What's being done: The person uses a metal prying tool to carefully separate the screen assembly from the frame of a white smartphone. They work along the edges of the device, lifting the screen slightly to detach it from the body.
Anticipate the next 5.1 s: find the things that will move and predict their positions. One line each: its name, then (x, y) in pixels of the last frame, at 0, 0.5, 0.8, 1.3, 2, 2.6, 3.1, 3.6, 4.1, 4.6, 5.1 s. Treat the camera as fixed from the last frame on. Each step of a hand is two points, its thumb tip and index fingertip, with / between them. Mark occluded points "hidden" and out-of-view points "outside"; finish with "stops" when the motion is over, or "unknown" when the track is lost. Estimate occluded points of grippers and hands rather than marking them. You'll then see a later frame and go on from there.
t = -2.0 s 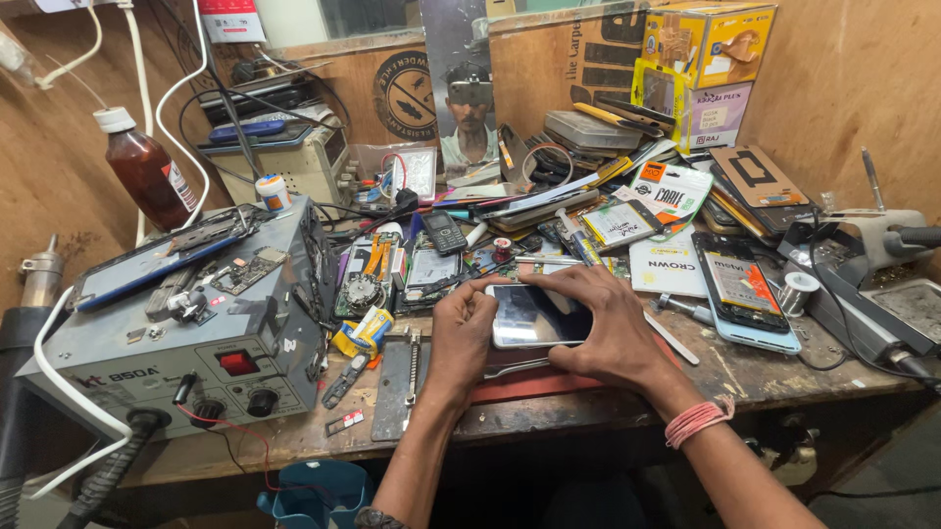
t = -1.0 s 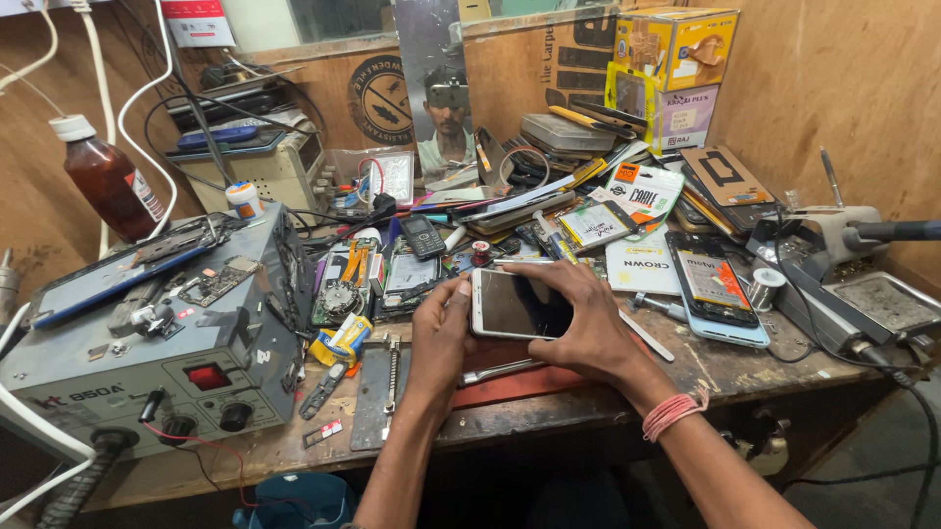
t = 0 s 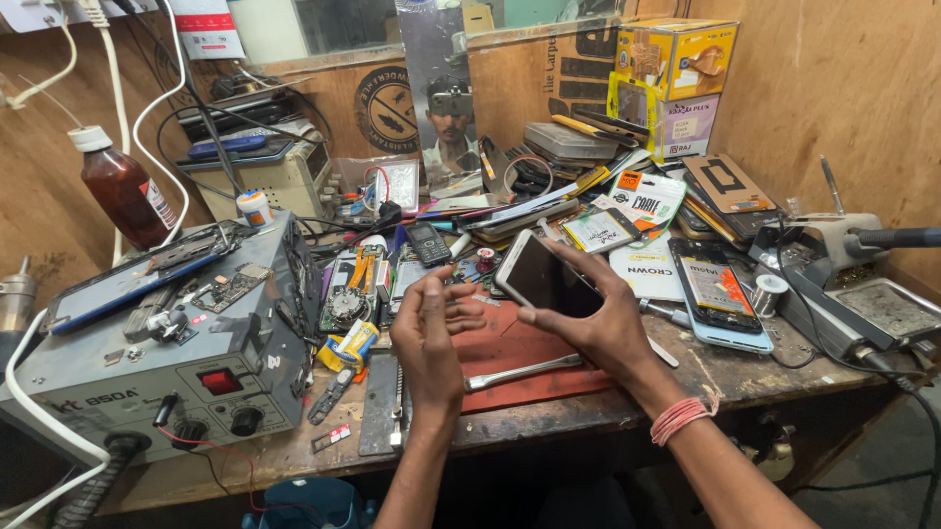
white smartphone: (550, 279) (538, 286) (540, 289) (531, 292) (630, 277) (607, 265) (605, 265) (598, 265) (575, 267) (564, 270) (544, 277)
black phone case: hidden (497, 298) (493, 297) (495, 299) (501, 289) (407, 286) (411, 299) (417, 299) (389, 288) stops
left hand: (432, 281)/(457, 269) (471, 287)/(508, 308) (500, 305)/(507, 288) (495, 306)/(499, 297) (451, 300)/(446, 288) (384, 238)/(375, 240) (376, 280)/(376, 244) (447, 298)/(412, 278) (538, 327)/(515, 302) (559, 369)/(560, 354) (476, 302)/(477, 302)
right hand: (523, 317)/(546, 243) (507, 333)/(538, 254) (512, 332)/(532, 253) (529, 325)/(546, 249) (614, 281)/(638, 219) (592, 279)/(592, 238) (591, 277)/(592, 237) (586, 274)/(590, 232) (564, 281)/(569, 229) (558, 292)/(563, 248) (548, 304)/(549, 275)

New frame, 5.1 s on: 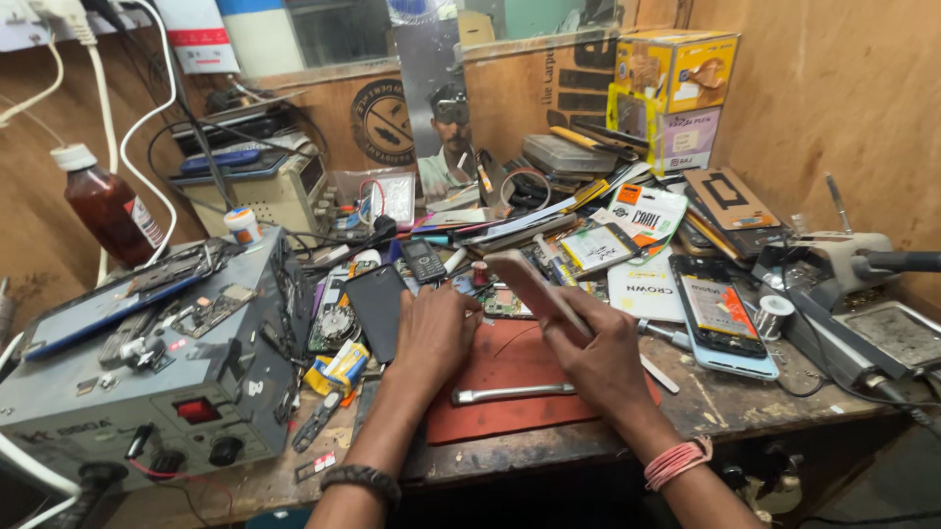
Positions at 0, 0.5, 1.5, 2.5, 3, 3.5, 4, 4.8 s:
white smartphone: (541, 294) (524, 319) (560, 305) (558, 305) (556, 303) (547, 308) (549, 318) (535, 329)
small thin metal prying blade: hidden hidden hidden hidden hidden (451, 320) (495, 315) (578, 304)
left hand: (473, 317)/(474, 317) (474, 315)/(464, 308) (475, 304)/(473, 302) (465, 303)/(467, 303) (469, 302)/(466, 294) (460, 277)/(450, 294) (534, 298)/(522, 296) (511, 334)/(484, 304)
right hand: (546, 322)/(547, 291) (538, 334)/(535, 314) (579, 316)/(577, 306) (576, 316)/(572, 304) (573, 315)/(574, 302) (567, 320)/(565, 302) (550, 306)/(542, 289) (589, 272)/(586, 269)

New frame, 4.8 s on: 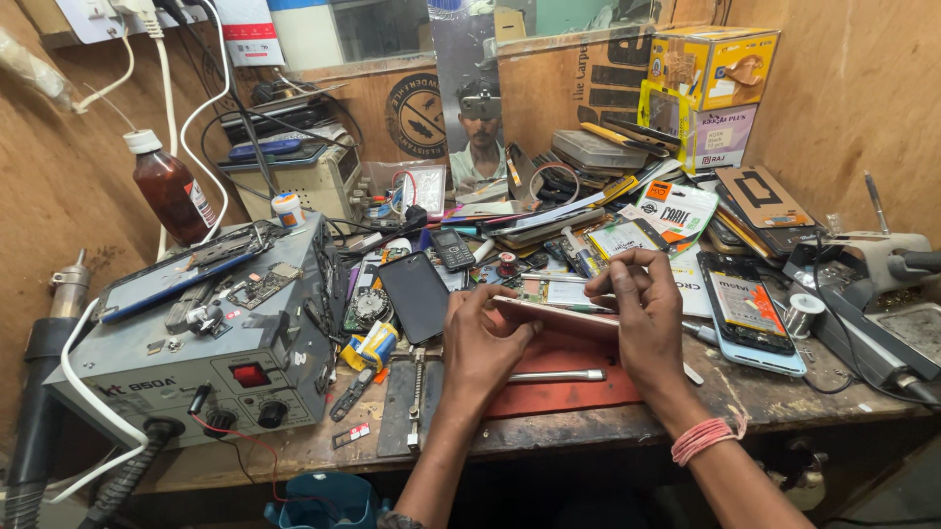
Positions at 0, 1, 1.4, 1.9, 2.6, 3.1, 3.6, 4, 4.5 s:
left hand: (535, 324)/(510, 294) (513, 302)/(526, 288) (523, 302)/(536, 302) (531, 298)/(532, 293) (537, 298)/(540, 291) stops
right hand: (615, 266)/(613, 263) (574, 302)/(553, 278) (552, 326)/(550, 313) (556, 342)/(548, 327) (566, 346)/(557, 330) (557, 353)/(551, 339) (556, 351)/(551, 336) (555, 351)/(550, 336) (549, 358)/(547, 344)

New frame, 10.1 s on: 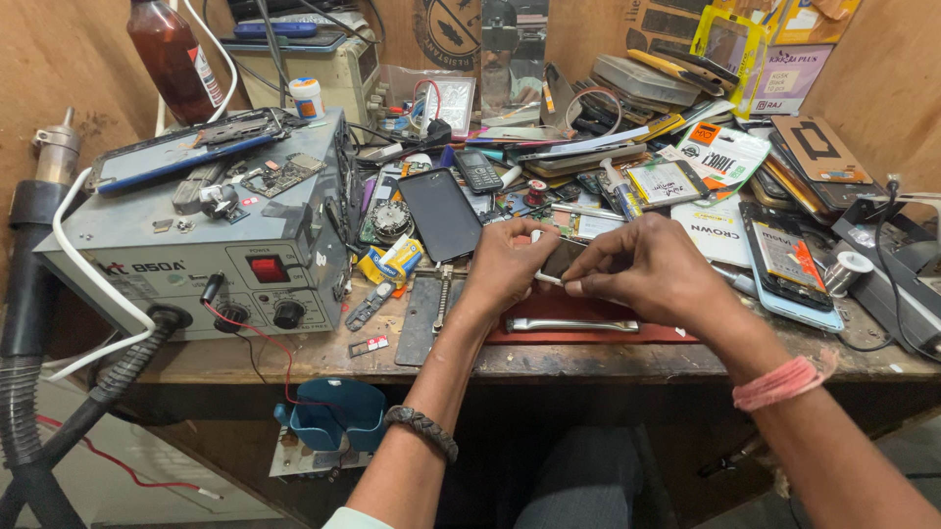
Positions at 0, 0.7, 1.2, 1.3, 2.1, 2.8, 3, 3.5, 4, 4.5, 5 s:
right hand: (579, 292)/(576, 285) (578, 291)/(575, 275) (577, 291)/(576, 275) (578, 290)/(574, 274) (579, 290)/(567, 278) (581, 287)/(571, 282) (581, 286)/(566, 280) (575, 270)/(562, 255) (582, 284)/(575, 264) stops

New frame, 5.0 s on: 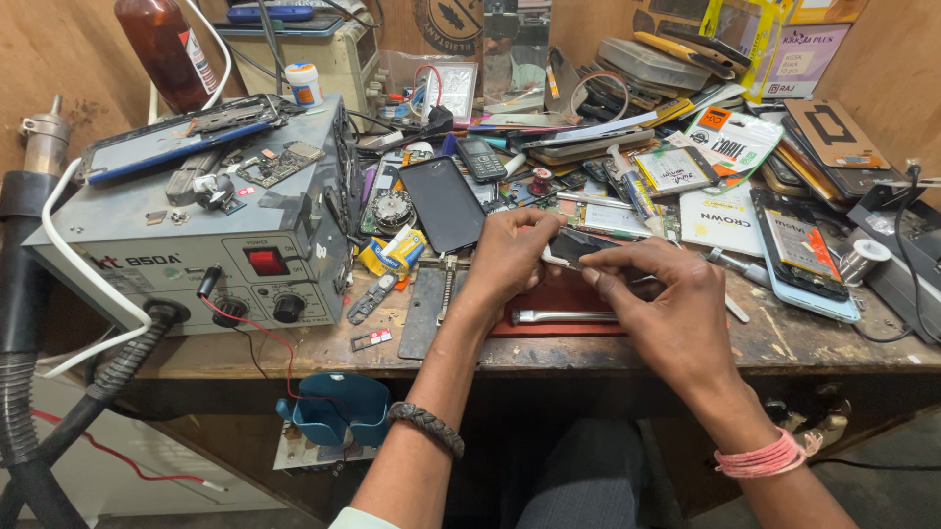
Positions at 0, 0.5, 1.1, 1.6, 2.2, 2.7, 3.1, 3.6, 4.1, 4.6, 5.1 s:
white smartphone: (595, 256) (594, 256) (590, 252) (599, 257) (611, 267) (606, 264) (600, 265) (599, 269) (607, 267) (597, 252) (593, 256)
small thin metal prying blade: hidden hidden hidden hidden hidden (679, 222) (648, 246) (659, 245) hidden hidden hidden
left hand: (560, 218)/(564, 226) (560, 218)/(564, 227) (563, 219)/(567, 226) (563, 218)/(567, 225) (562, 222)/(570, 227) (545, 226)/(562, 218) (537, 223)/(555, 231) (544, 230)/(559, 239) (547, 234)/(558, 230) (527, 224)/(558, 228) (564, 248)/(568, 219)
right hand: (591, 273)/(588, 253) (591, 271)/(581, 256) (590, 271)/(579, 263) (585, 275)/(585, 271) (583, 276)/(577, 275) (674, 194)/(666, 188) (650, 229)/(645, 219) (665, 233)/(670, 222) (682, 242)/(694, 240) (625, 250)/(636, 220) (588, 265)/(592, 233)

